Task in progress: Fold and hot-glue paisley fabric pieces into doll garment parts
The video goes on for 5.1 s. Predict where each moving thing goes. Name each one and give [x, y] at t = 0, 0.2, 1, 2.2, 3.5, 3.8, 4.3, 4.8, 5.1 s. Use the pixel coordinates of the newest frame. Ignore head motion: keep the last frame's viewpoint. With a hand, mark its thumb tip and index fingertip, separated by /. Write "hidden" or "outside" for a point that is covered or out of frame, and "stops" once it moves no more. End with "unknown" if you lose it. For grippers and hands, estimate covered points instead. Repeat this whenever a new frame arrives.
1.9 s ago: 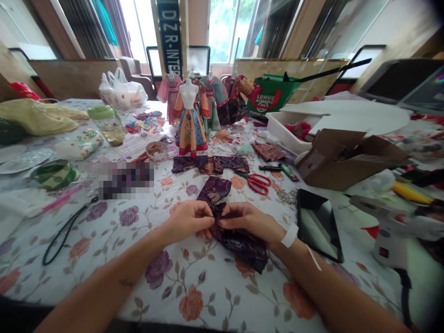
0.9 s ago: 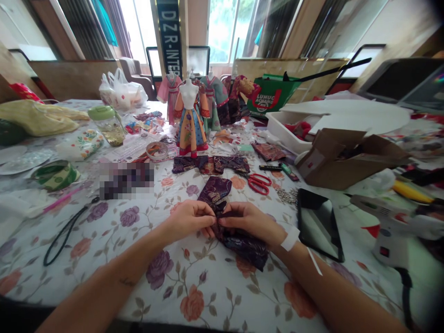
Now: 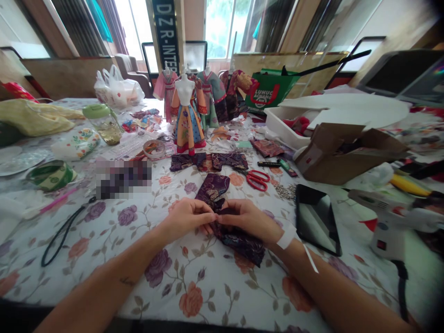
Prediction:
purple paisley fabric garment piece: [219, 216] [219, 217] [210, 201] [217, 203] [214, 205] [214, 202] stops
left hand: [219, 215]/[216, 219] [220, 215]/[217, 220] [208, 195]/[206, 199] [215, 207]/[206, 207] [210, 214]/[206, 212] [212, 208]/[203, 203] [206, 208]/[217, 203] [209, 208]/[213, 205] [209, 207]/[213, 205]
right hand: [216, 219]/[223, 218] [216, 219]/[219, 218] [235, 195]/[242, 196] [221, 210]/[224, 212] [223, 212]/[224, 216] [222, 208]/[224, 213] [221, 207]/[219, 210] stops

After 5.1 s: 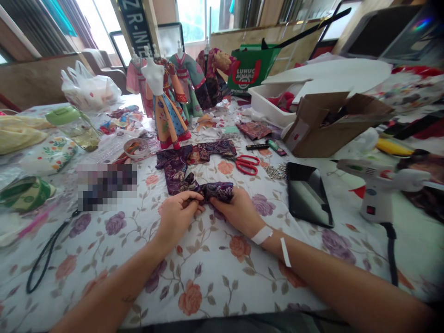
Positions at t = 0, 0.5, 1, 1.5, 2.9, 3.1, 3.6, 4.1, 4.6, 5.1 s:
purple paisley fabric garment piece: [204, 191] [204, 191] [205, 190] [205, 190] [208, 207] [209, 209] [209, 209] [208, 207] [203, 201] [201, 199]
left hand: [198, 201]/[203, 198] [203, 199]/[204, 198] [207, 196]/[206, 199] [204, 195]/[203, 199] [210, 215]/[209, 219] [212, 218]/[213, 224] [211, 217]/[211, 224] [205, 219]/[207, 188] [203, 212]/[203, 182] [202, 205]/[197, 180]
right hand: [212, 198]/[210, 203] [212, 198]/[209, 200] [212, 198]/[210, 201] [210, 197]/[218, 206] [232, 178]/[227, 186] [218, 207]/[215, 200] [219, 216]/[211, 204] [217, 208]/[212, 199] [212, 201]/[201, 184] [205, 197]/[204, 195]

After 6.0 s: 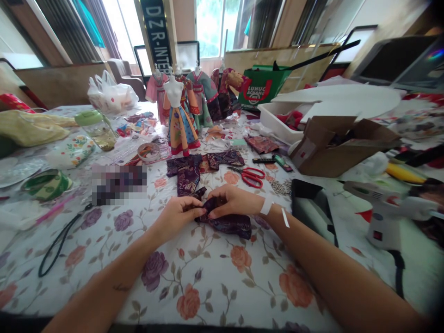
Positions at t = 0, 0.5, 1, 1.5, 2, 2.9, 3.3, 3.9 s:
purple paisley fabric garment piece: [207, 208] [206, 209] [205, 210] [206, 210] [206, 212] [205, 211] [205, 205] [201, 199]
left hand: [205, 211]/[205, 212] [203, 214]/[203, 216] [204, 214]/[201, 218] [206, 219]/[204, 221] [205, 222]/[204, 224] [204, 223]/[201, 225] [202, 207]/[194, 218] [195, 194]/[192, 210]
right hand: [210, 218]/[208, 211] [210, 217]/[209, 217] [209, 215]/[211, 215] [208, 217]/[206, 216] [208, 219]/[208, 218] [208, 219]/[210, 218] [206, 209]/[205, 205] [243, 186]/[245, 199]

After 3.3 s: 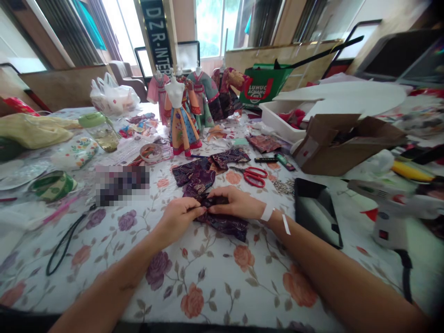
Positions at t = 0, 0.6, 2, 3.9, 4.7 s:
purple paisley fabric garment piece: [207, 205] [203, 199] [225, 204] [215, 204] [215, 203]
white hot glue gun: [393, 206] [393, 206] [393, 206] [333, 244] [265, 236]
left hand: [204, 207]/[197, 218] [197, 194]/[194, 210] [220, 209]/[223, 203] [214, 207]/[217, 197] [214, 208]/[218, 196]
right hand: [209, 209]/[208, 205] [246, 186]/[248, 198] [233, 205]/[234, 211] [304, 250]/[289, 241] [246, 251]/[246, 257]

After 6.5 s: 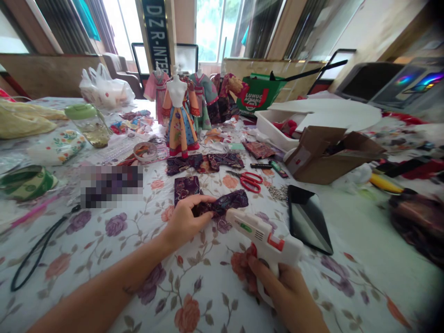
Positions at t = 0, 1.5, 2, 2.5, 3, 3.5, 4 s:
white hot glue gun: [268, 241] [267, 247] [381, 213] [373, 211] stops
right hand: [248, 254]/[249, 276] [253, 258]/[250, 260] [351, 215]/[364, 236] unknown

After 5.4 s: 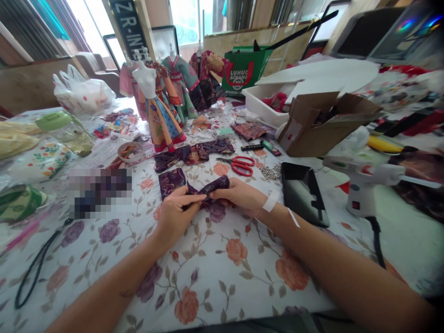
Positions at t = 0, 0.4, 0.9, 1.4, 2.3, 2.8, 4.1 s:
left hand: [199, 200]/[208, 195] [197, 201]/[207, 195] [202, 204]/[211, 199] [196, 197]/[200, 188] [199, 195]/[196, 179] [197, 195]/[193, 184] [193, 195]/[187, 192]
right hand: [210, 195]/[220, 200] [211, 194]/[220, 199] [208, 192]/[217, 195] [205, 193]/[202, 194] [202, 194]/[201, 196] [201, 193]/[203, 200] [198, 193]/[207, 202]

